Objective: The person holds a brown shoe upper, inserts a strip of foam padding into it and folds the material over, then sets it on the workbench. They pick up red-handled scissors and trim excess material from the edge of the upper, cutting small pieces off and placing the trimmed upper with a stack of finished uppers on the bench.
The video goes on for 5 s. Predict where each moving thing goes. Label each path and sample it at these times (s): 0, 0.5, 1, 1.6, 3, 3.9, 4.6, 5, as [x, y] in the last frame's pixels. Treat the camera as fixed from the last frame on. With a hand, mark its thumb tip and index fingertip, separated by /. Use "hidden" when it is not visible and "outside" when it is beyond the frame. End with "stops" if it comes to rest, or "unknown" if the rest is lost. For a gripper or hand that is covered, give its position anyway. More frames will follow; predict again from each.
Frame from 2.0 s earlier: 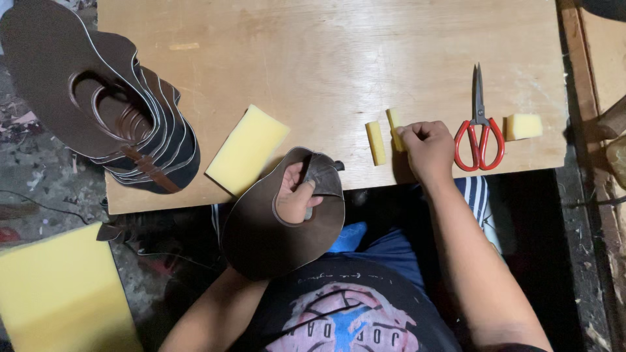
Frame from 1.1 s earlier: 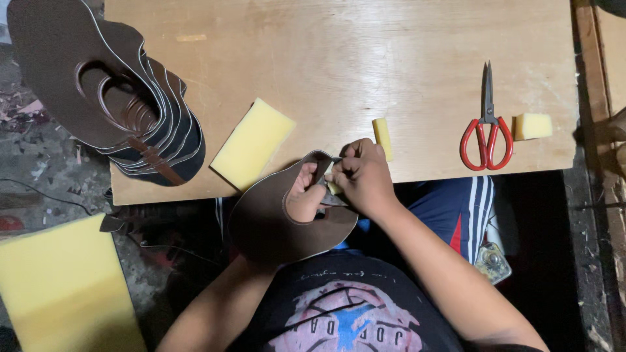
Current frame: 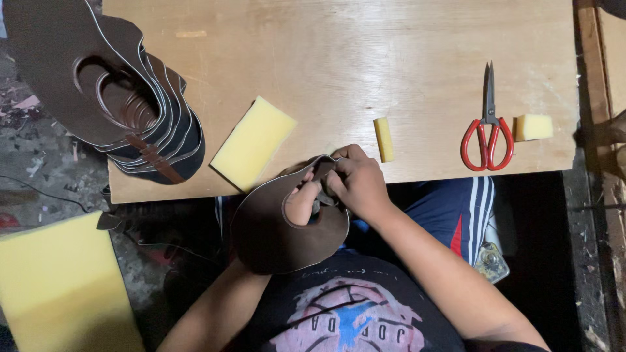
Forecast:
brown leather shoe upper: [290, 219] [282, 212] [294, 231] [291, 236] [293, 225] [285, 217] [280, 206] [275, 198]
left hand: [313, 182]/[316, 168] [319, 187]/[324, 181] [326, 193]/[332, 180] [324, 187]/[324, 181] [322, 194]/[317, 187] [312, 175]/[313, 172] [316, 164]/[310, 163] [311, 165]/[312, 162]
right hand: [329, 175]/[333, 170] [331, 177]/[336, 155] [339, 174]/[348, 159] [334, 186]/[332, 178] [340, 188]/[346, 177] [319, 177]/[323, 169] [328, 172]/[321, 161] [330, 172]/[328, 161]

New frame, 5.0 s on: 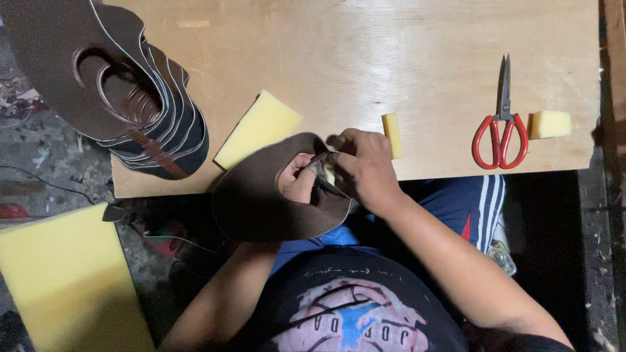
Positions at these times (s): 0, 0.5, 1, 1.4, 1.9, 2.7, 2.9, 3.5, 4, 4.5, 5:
brown leather shoe upper: [280, 194] [298, 219] [295, 206] [286, 194] [281, 191] [283, 193] [284, 195] [285, 195] [290, 195] [291, 196] [294, 192]
yellow foam strip: [392, 135] [392, 135] [392, 135] [392, 135] [392, 135] [392, 135] [392, 135] [354, 154] [333, 161] stops
left hand: [316, 160]/[317, 157] [330, 196]/[330, 179] [324, 170]/[323, 161] [322, 157]/[319, 156] [320, 161]/[320, 152] [323, 159]/[321, 160] [319, 160]/[316, 159] [322, 159]/[317, 156] [324, 162]/[322, 158] [324, 159]/[321, 157] [327, 159]/[326, 159]
right hand: [336, 168]/[334, 157] [333, 172]/[341, 171] [332, 166]/[334, 164] [337, 175]/[337, 156] [334, 167]/[340, 156] [337, 171]/[334, 159] [368, 158]/[368, 141] [352, 164]/[353, 153] [336, 171]/[343, 167] [338, 161]/[348, 154] [332, 156]/[338, 152]

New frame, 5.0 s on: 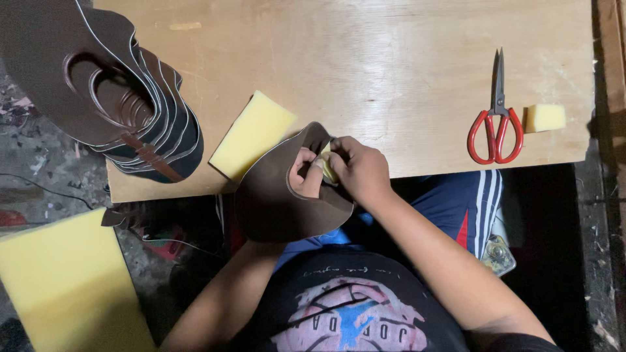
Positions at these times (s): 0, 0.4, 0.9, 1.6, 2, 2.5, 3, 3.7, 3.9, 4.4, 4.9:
brown leather shoe upper: [291, 192] [290, 192] [287, 184] [285, 192] [301, 198] [293, 204] [290, 204] [280, 211] [283, 211] [276, 187] [300, 233]
yellow foam strip: [327, 158] [328, 172] [324, 166] [323, 169] [324, 176] [323, 173] [323, 171] [322, 166] [322, 167] [317, 174] hidden
left hand: [323, 158]/[322, 158] [318, 159]/[320, 160] [323, 170]/[316, 165] [320, 173]/[315, 171] [320, 182]/[319, 170] [317, 185]/[319, 180] [312, 181]/[315, 171] [308, 186]/[313, 181] [313, 192]/[312, 183] [303, 163]/[307, 157] [317, 181]/[311, 160]
right hand: [328, 155]/[334, 150] [330, 160]/[333, 156] [330, 169]/[337, 153] [330, 168]/[342, 153] [333, 162]/[347, 154] [333, 174]/[336, 166] [332, 178]/[336, 164] [319, 176]/[335, 162] [322, 173]/[334, 162] [327, 172]/[331, 170] [334, 186]/[324, 174]

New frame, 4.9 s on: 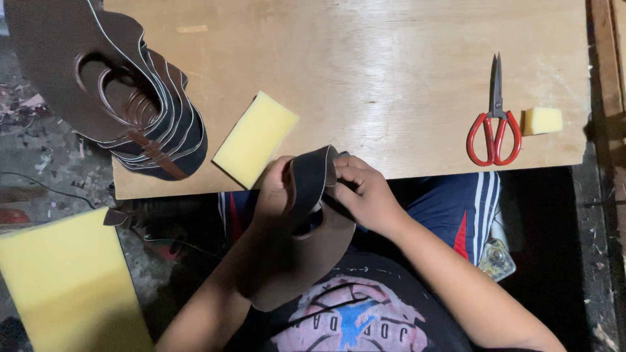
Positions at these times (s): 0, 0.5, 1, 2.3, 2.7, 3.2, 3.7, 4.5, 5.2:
brown leather shoe upper: [300, 233] [298, 246] [281, 246] [322, 257] [303, 251] [299, 250] [307, 247] [332, 235] [329, 238]
left hand: [318, 181]/[312, 161] [334, 238]/[331, 197] [337, 192]/[350, 170] [321, 190]/[324, 182] [308, 178]/[311, 171] [313, 176]/[309, 171] [311, 178]/[309, 171] [322, 185]/[320, 177] [317, 185]/[317, 179]
right hand: [335, 187]/[325, 175] [339, 196]/[330, 175] [336, 210]/[337, 185] [350, 185]/[350, 174] [323, 213]/[323, 195] [320, 213]/[319, 199] [326, 203]/[347, 202] [337, 195]/[350, 184] [344, 198]/[343, 190]

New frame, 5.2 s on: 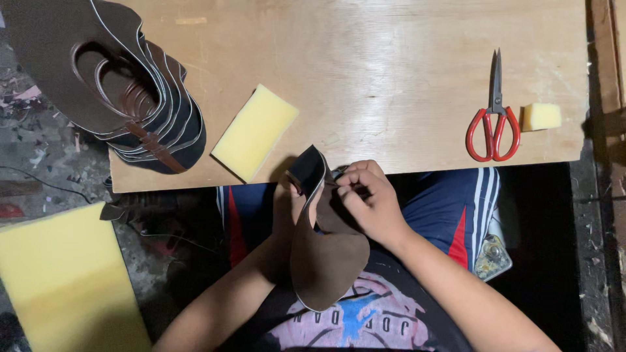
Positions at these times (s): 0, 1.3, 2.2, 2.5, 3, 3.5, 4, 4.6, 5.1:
brown leather shoe upper: [328, 233] [327, 256] [294, 205] [305, 209] [304, 210] [342, 240] [318, 244] [330, 237] [339, 231]
left hand: [315, 180]/[316, 174] [326, 186]/[319, 179] [331, 188]/[345, 173] [333, 192]/[343, 177] [326, 176]/[332, 166] [325, 177]/[331, 174] [322, 182]/[326, 179] [329, 182]/[337, 178] [330, 178]/[336, 172]
right hand: [343, 193]/[342, 185] [339, 204]/[345, 193] [352, 182]/[349, 182] [347, 180]/[351, 185] [349, 179]/[345, 175] [347, 183]/[353, 178] [337, 190]/[348, 182] [353, 173]/[351, 169] [350, 177]/[348, 169]

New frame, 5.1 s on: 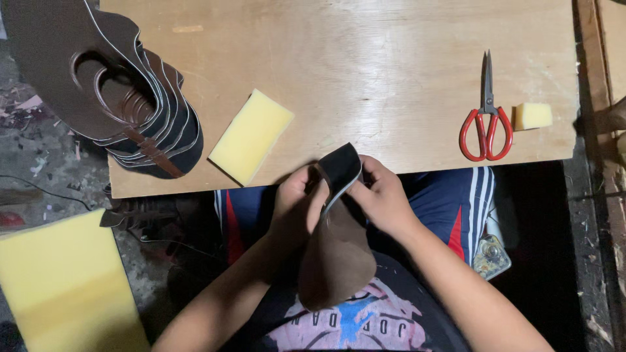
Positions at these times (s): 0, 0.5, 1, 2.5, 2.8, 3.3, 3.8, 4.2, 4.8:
brown leather shoe upper: [336, 233] [337, 245] [334, 253] [283, 210] [281, 207] [288, 212] [291, 212] [292, 209] [291, 206]
left hand: [326, 180]/[332, 175] [315, 177]/[328, 174] [329, 178]/[326, 172] [331, 189]/[328, 173] [325, 196]/[328, 175] [322, 177]/[324, 166] [327, 192]/[326, 176] [325, 176]/[321, 171] [333, 179]/[334, 176]
right hand: [346, 179]/[344, 171] [336, 183]/[345, 174] [338, 192]/[343, 193] [343, 175]/[336, 176] [335, 180]/[331, 179] [333, 178]/[332, 177] [334, 176]/[336, 174] [339, 175]/[341, 174] [342, 173]/[340, 175]

